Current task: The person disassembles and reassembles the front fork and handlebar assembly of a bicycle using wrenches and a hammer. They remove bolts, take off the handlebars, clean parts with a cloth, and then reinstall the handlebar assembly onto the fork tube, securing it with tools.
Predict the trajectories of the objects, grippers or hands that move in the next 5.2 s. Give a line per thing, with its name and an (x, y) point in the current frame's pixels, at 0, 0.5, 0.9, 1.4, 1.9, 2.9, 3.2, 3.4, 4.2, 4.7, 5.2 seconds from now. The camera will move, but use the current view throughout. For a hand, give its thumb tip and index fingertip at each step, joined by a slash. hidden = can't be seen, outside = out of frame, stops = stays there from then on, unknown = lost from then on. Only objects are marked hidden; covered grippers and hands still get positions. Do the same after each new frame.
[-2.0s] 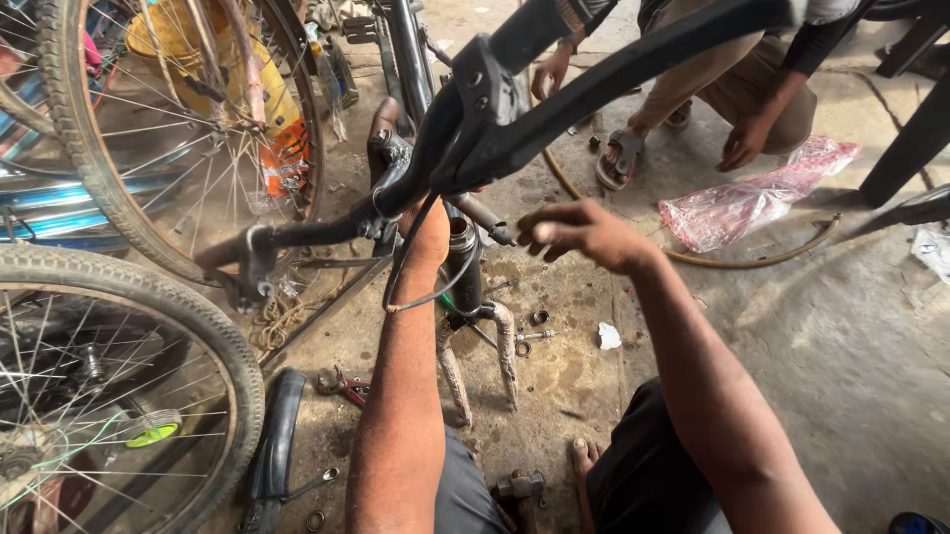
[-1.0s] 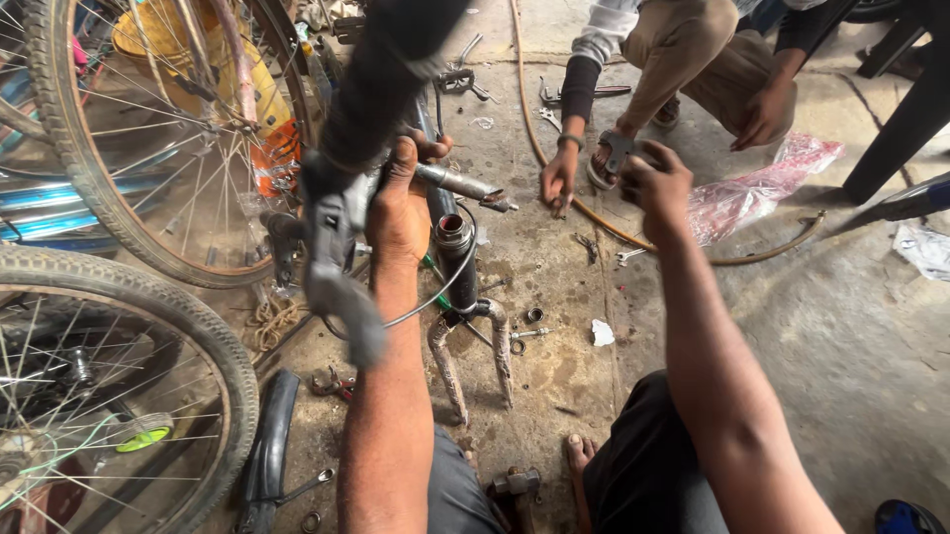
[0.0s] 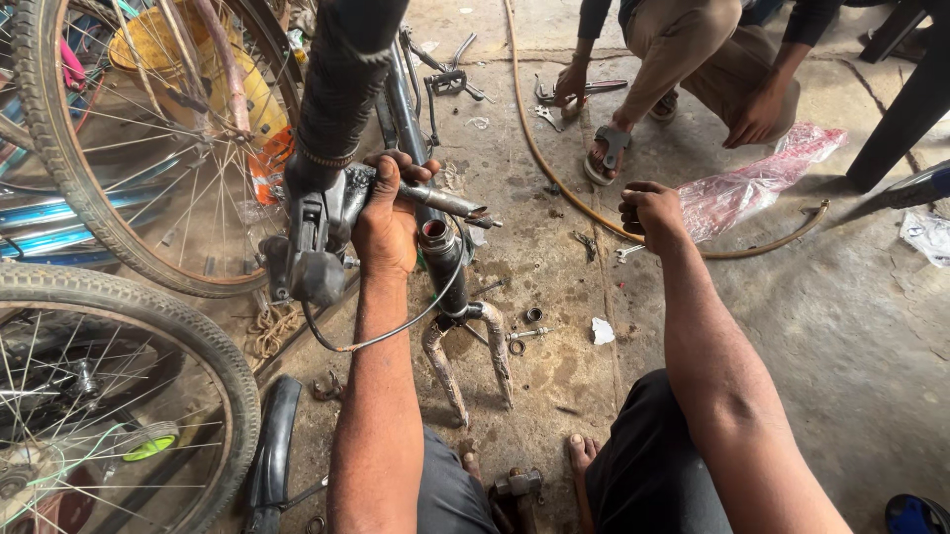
black handlebar with stem and brake levers: (338, 200) (327, 217) (314, 244) (307, 252) (299, 256) (323, 248) (333, 236) (358, 231) (466, 214) (460, 239) (403, 235)
small oil bottle with red nozzle: (570, 108) (570, 108) (570, 108) (587, 209) (576, 203) (564, 223) (576, 221) (579, 221) (693, 421) (706, 450) hidden
left hand: (386, 165)/(400, 163) (376, 162)/(389, 157) (365, 170)/(320, 127) (364, 177)/(334, 122) (358, 178)/(319, 126) (387, 171)/(382, 150) (410, 176)/(421, 169) (389, 172)/(383, 117) (521, 166)/(502, 136) (517, 185)/(497, 178) (462, 156)/(441, 157)
right hand: (626, 192)/(624, 187) (631, 188)/(635, 185) (632, 187)/(630, 197) (592, 212)/(589, 189) (543, 238)/(564, 178) (544, 256)/(552, 205) (554, 252)/(559, 201) (567, 252)/(571, 200) (674, 418)/(688, 399) (701, 445)/(717, 423) (612, 306)/(623, 272)

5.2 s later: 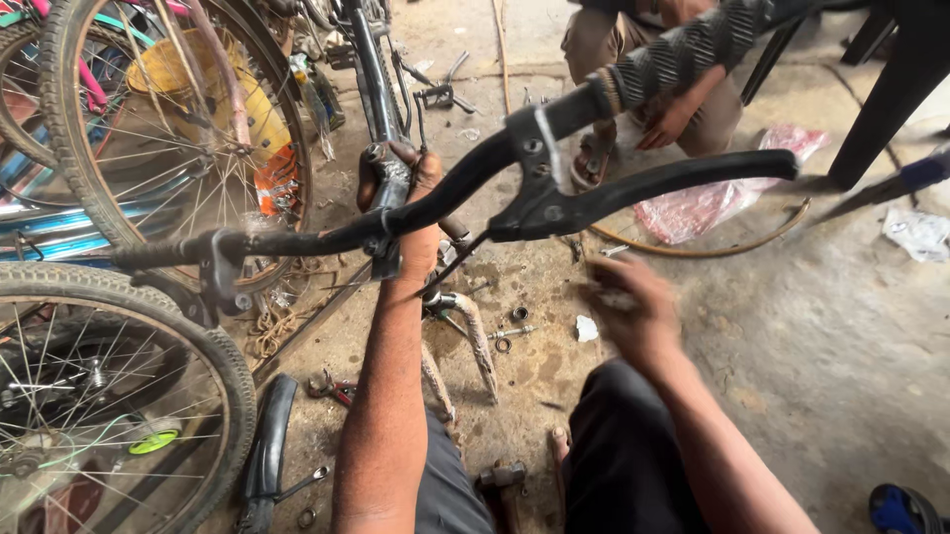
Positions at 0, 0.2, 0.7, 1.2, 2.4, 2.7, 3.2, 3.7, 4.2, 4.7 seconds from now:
black handlebar with stem and brake levers: (382, 228) (368, 230) (374, 226) (374, 214) (377, 160) (359, 161) (375, 119) (373, 179) (401, 205) (391, 241)
bicycle front fork with wrapped legs: (453, 332) (453, 332) (453, 332) (453, 332) (453, 332) (453, 332) (453, 332) (453, 332) (452, 337) (449, 360)
left hand: (432, 158)/(413, 159) (423, 159)/(409, 163) (421, 150)/(401, 141) (409, 133)/(378, 118) (420, 128)/(412, 130) (423, 131)/(409, 120) (419, 111)/(421, 115) (410, 165)/(403, 156) (421, 194)/(420, 164) (395, 184)/(396, 191)
right hand: (581, 296)/(590, 263) (464, 260)/(476, 224) (455, 245)/(466, 221) (413, 222)/(414, 208) (435, 227)/(424, 206) (437, 231)/(426, 208) (448, 240)/(440, 209) (470, 257)/(458, 232) (467, 328)/(456, 312) (458, 348)/(452, 327)

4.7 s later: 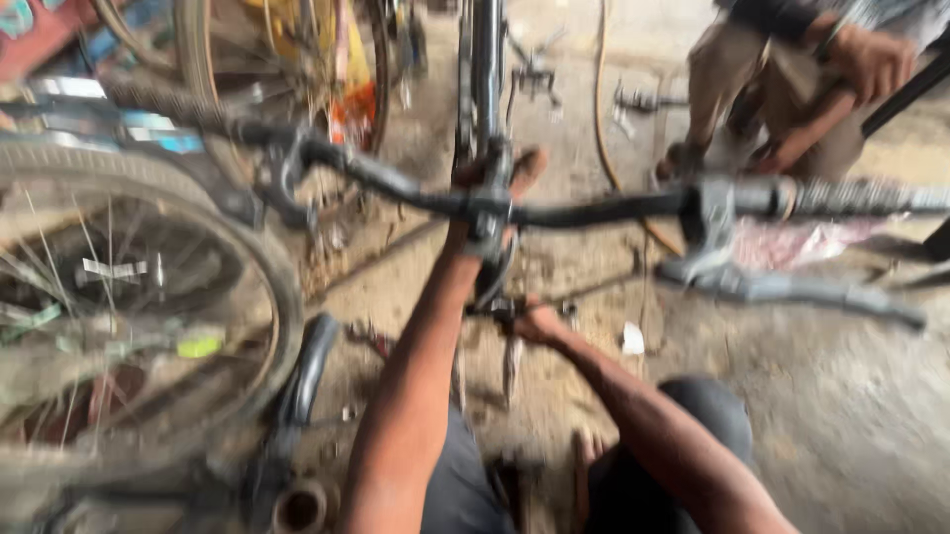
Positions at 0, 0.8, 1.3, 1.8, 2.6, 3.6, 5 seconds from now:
black handlebar with stem and brake levers: (488, 211) (502, 196) (524, 205) (519, 213) (524, 204) (535, 207) (486, 202)
left hand: (508, 153)/(506, 160) (517, 170)/(514, 168) (492, 153)/(511, 166) (494, 163)/(505, 180) (441, 145)/(479, 171) (469, 143)/(507, 188) (464, 207)/(480, 144)
right hand: (500, 326)/(498, 304) (511, 132)/(506, 124) (470, 126)/(485, 126) (469, 127)/(495, 124) (465, 117)/(452, 131) (430, 78)/(437, 65) (449, 128)/(438, 107)

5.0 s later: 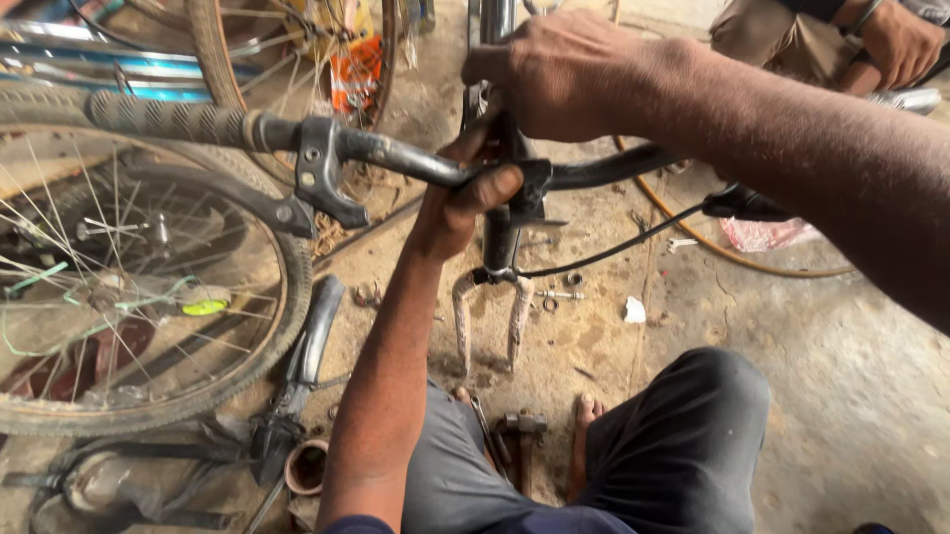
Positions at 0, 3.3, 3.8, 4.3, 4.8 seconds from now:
beige cloth rag: hidden outside outside (351, 498) (689, 282)
left hand: (510, 182)/(520, 118) outside outside (382, 512)/(336, 502) outside

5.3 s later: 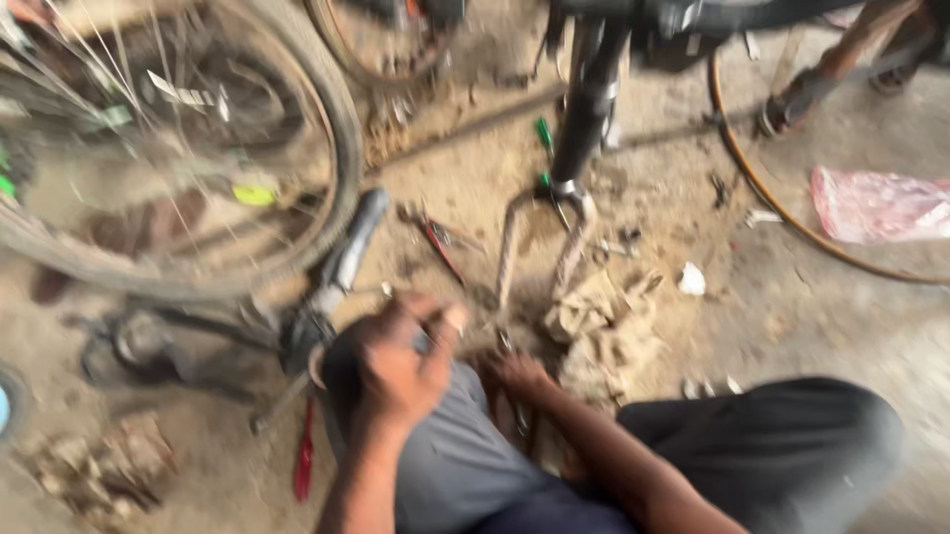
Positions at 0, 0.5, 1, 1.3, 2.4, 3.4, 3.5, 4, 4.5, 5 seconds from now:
black handlebar with stem and brake levers: (675, 15) (675, 15) (675, 15) (675, 15) (682, 16) outside outside outside (693, 29) (715, 2)
long steel ring wrench: (511, 378) (514, 365) (592, 366) (684, 368) outside outside outside outside outside outside
left hand: (451, 311)/(439, 303) (444, 311)/(430, 303) (471, 268)/(461, 259) (494, 120)/(507, 117) outside/(696, 7) outside/(695, 19) outside/(697, 19) outside/(689, 18) (677, 4)/(673, 27) (691, 23)/outside
right hand: (501, 368)/(485, 352) (510, 348)/(503, 330) (542, 364)/(546, 361) (734, 391)/(732, 382) (728, 74)/(705, 66) outside outside (882, 90)/(872, 43) outside outside

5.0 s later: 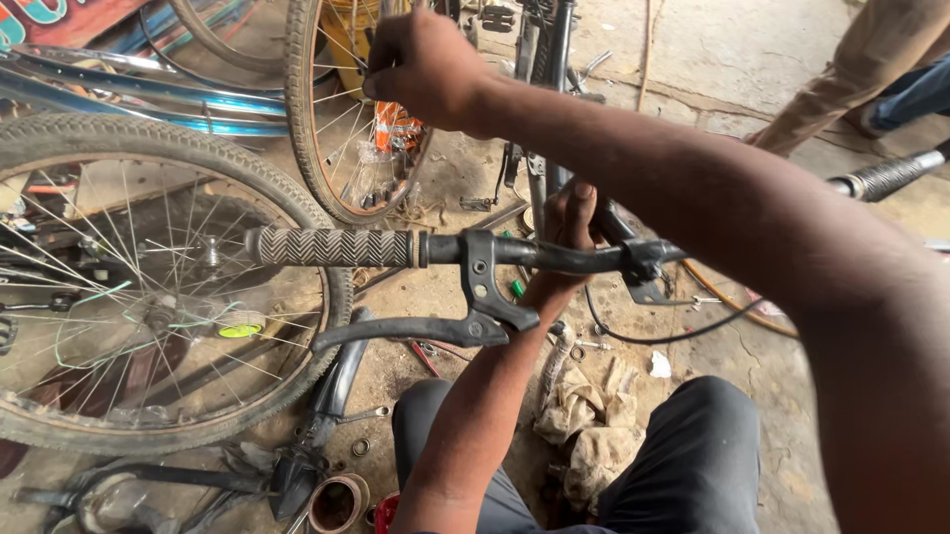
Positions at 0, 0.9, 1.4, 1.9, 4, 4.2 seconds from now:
black handlebar with stem and brake levers: (641, 258) (641, 271) (612, 272) (696, 299) (663, 273) (657, 263)
long steel ring wrench: (609, 196) (687, 215) hidden hidden hidden hidden
left hand: (618, 204)/(606, 175) (581, 185)/(600, 215) (577, 201)/(576, 187) (599, 204)/(614, 208) (582, 156)/(612, 192) (579, 150)/(608, 187)
right hand: (371, 89)/(378, 81) (766, 240)/(737, 210) (547, 317)/(555, 294) unknown

